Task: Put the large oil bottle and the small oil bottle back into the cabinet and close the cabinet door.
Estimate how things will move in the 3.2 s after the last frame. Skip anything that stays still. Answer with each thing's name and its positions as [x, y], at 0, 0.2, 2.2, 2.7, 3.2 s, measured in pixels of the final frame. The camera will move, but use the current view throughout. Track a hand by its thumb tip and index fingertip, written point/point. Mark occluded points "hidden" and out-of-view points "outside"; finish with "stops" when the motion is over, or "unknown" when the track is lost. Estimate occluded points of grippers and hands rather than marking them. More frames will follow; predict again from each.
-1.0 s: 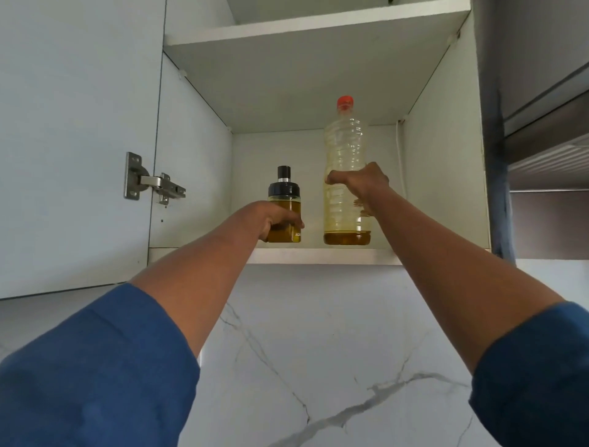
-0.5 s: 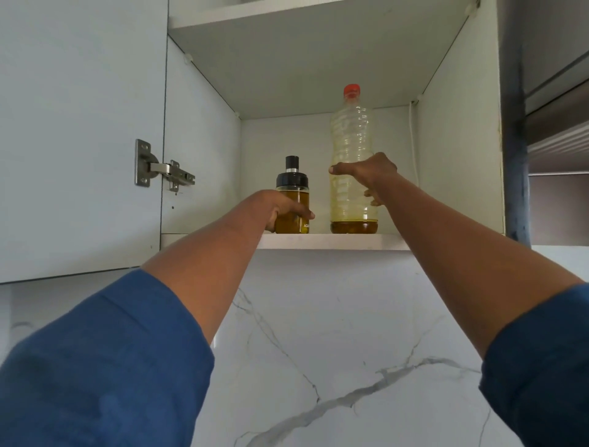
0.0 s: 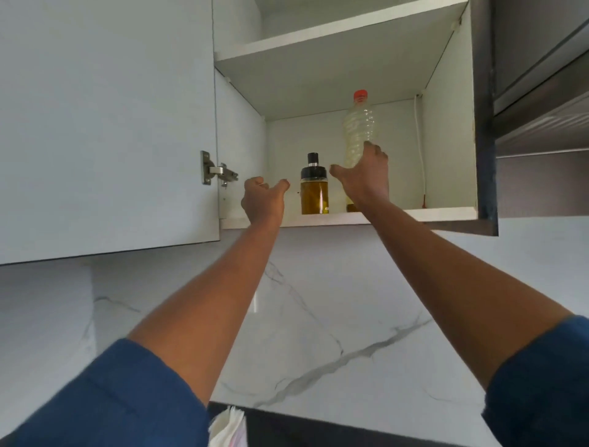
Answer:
brown cabinet door with white inside and paper notices: [107, 127] [107, 127] hidden [342, 77] [333, 99]
left hand: [286, 178]/[262, 178] [230, 208]/[197, 203] unknown
right hand: [331, 166]/[364, 143] [272, 184]/[311, 151] unknown

